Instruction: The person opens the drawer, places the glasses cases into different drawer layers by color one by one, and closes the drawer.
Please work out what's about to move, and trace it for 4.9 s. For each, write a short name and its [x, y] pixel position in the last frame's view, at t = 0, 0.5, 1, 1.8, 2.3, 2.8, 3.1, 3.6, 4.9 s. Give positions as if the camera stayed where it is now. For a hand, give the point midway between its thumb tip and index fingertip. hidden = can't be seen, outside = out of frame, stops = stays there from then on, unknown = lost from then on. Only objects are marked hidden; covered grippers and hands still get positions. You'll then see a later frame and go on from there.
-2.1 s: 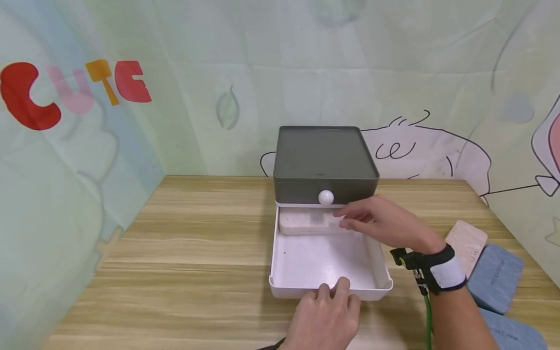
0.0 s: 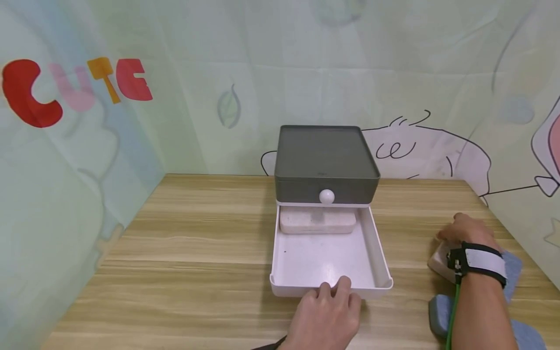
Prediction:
pale pink glasses case: [453, 253] [454, 253] [449, 253] [440, 241] [437, 239] [433, 223] [430, 214] [425, 197] [413, 170]
right hand: [434, 226] [437, 226] [435, 229] [426, 225] [423, 229] [421, 213] [420, 204] [415, 187] [402, 164]

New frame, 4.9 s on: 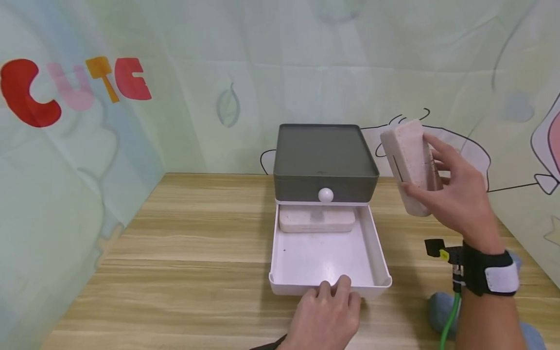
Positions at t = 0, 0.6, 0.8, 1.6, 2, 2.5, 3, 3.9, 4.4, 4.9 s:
pale pink glasses case: [410, 168] [391, 170] [385, 172] [370, 176] [359, 183] [343, 196] [329, 211] [321, 235] [322, 246] [328, 252]
right hand: [401, 162] [380, 166] [376, 167] [364, 178] [353, 188] [337, 197] [321, 215] [307, 237] [310, 246] [313, 252]

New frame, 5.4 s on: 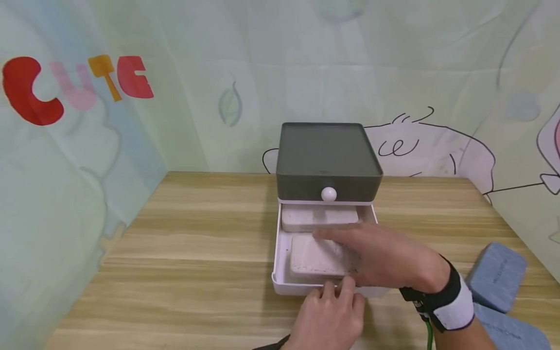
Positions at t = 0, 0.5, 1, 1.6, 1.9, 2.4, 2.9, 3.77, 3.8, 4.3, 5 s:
right hand: [319, 260] [318, 256] [318, 255] [327, 211] [343, 186] [343, 178] [342, 180] [352, 182] stops

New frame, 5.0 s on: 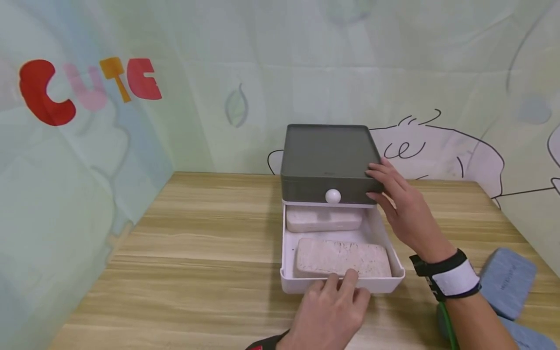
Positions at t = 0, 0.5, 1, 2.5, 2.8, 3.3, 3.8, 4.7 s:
white plastic drawer: [339, 250] [339, 248] [339, 246] [337, 242] [336, 240] [336, 239] [336, 236] [334, 233]
left hand: [344, 290] [345, 287] [343, 283] [335, 280] [334, 278] [333, 276] [330, 270] [326, 260]

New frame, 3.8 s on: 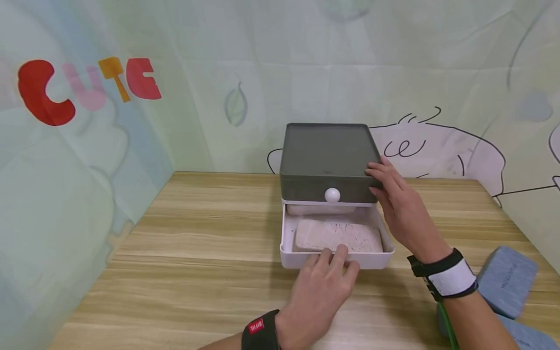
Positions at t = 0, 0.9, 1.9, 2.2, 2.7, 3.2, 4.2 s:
white plastic drawer: [335, 235] [333, 232] [332, 229] [332, 228] [331, 226] stops
left hand: [330, 269] [325, 260] [322, 253] [322, 250] [319, 246] [320, 243] [320, 235]

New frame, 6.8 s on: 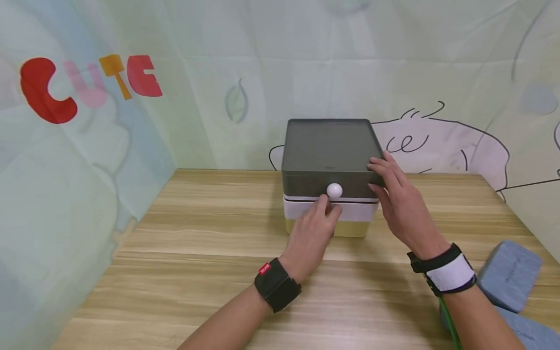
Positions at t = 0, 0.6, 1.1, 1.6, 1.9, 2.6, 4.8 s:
left hand: [322, 214] [321, 213] [322, 213] [323, 224] [320, 233] [319, 236] [323, 242]

